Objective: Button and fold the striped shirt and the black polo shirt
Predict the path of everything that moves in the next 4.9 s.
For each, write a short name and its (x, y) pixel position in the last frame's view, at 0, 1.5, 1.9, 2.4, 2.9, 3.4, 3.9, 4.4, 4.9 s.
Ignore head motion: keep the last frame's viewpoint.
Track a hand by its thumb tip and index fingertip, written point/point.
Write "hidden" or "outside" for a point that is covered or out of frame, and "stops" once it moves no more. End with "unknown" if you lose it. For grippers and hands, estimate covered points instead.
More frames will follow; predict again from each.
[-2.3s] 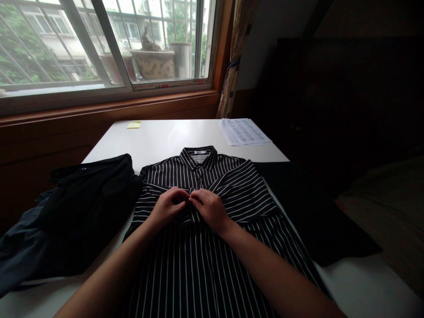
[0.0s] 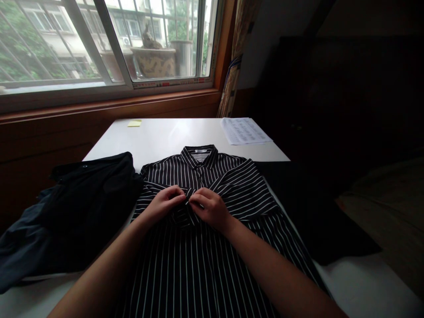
pile of black and blue-gray clothes: (77, 211) (77, 211) (77, 211) (77, 211) (77, 211) (77, 211) (77, 211) (71, 214) (69, 200)
left hand: (187, 197)/(184, 200) (189, 199)/(190, 197) (192, 205)/(192, 196) (191, 205)/(194, 200) (194, 207)/(201, 197) (202, 208)/(209, 195) (195, 211)/(201, 195) (124, 200)/(124, 181) (120, 185)/(119, 169)
right hand: (192, 203)/(189, 204) (195, 198)/(195, 193) (194, 198)/(194, 194) (204, 186)/(201, 185) (262, 179)/(260, 169) (266, 176)/(262, 167) (267, 175)/(263, 167) (263, 175)/(263, 167) (263, 175)/(263, 168)

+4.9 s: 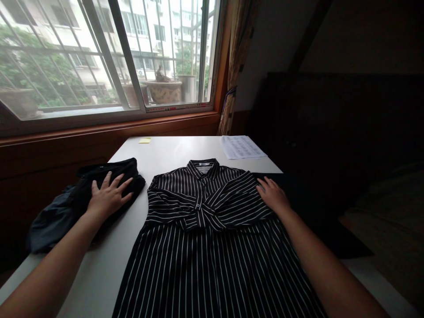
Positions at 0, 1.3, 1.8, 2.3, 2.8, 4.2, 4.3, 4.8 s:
black shirt with white stripes: (202, 241) (196, 242) (197, 242) (198, 240) (199, 240) (199, 233) stops
left hand: (132, 192)/(132, 178) (168, 216)/(139, 190) (69, 188)/(74, 183) unknown
right hand: (258, 187)/(258, 180) (151, 180)/(153, 177) (155, 201)/(152, 191) (158, 228)/(156, 209) (160, 225)/(159, 205) (215, 177)/(217, 171) (214, 177)/(217, 170) (222, 175)/(225, 168)

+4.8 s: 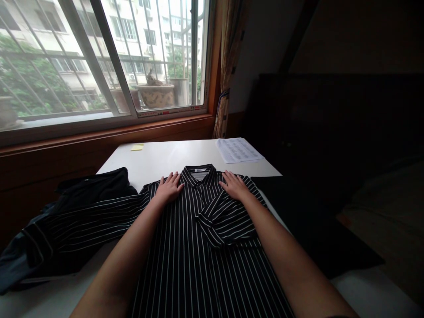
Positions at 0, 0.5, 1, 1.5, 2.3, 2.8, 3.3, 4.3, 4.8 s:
black shirt with white stripes: (199, 245) (200, 246) (200, 247) (200, 250) (200, 251) (201, 255) (200, 252) (200, 256) (201, 258)

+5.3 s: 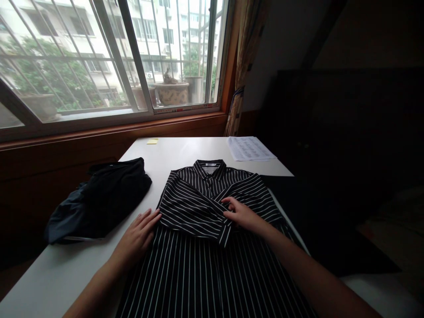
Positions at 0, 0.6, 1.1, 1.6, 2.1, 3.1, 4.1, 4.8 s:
black shirt with white stripes: (205, 240) (205, 241) (205, 240) (205, 239) (207, 233) stops
left hand: (152, 230)/(163, 215) (186, 191)/(184, 182) (186, 188)/(183, 177) (188, 183)/(186, 175) (193, 175)/(192, 167) (198, 175)/(198, 167) (199, 176)/(202, 168) (201, 177)/(202, 166)
right hand: (225, 213)/(221, 203) (218, 224)/(216, 203) (198, 228)/(197, 206) unknown

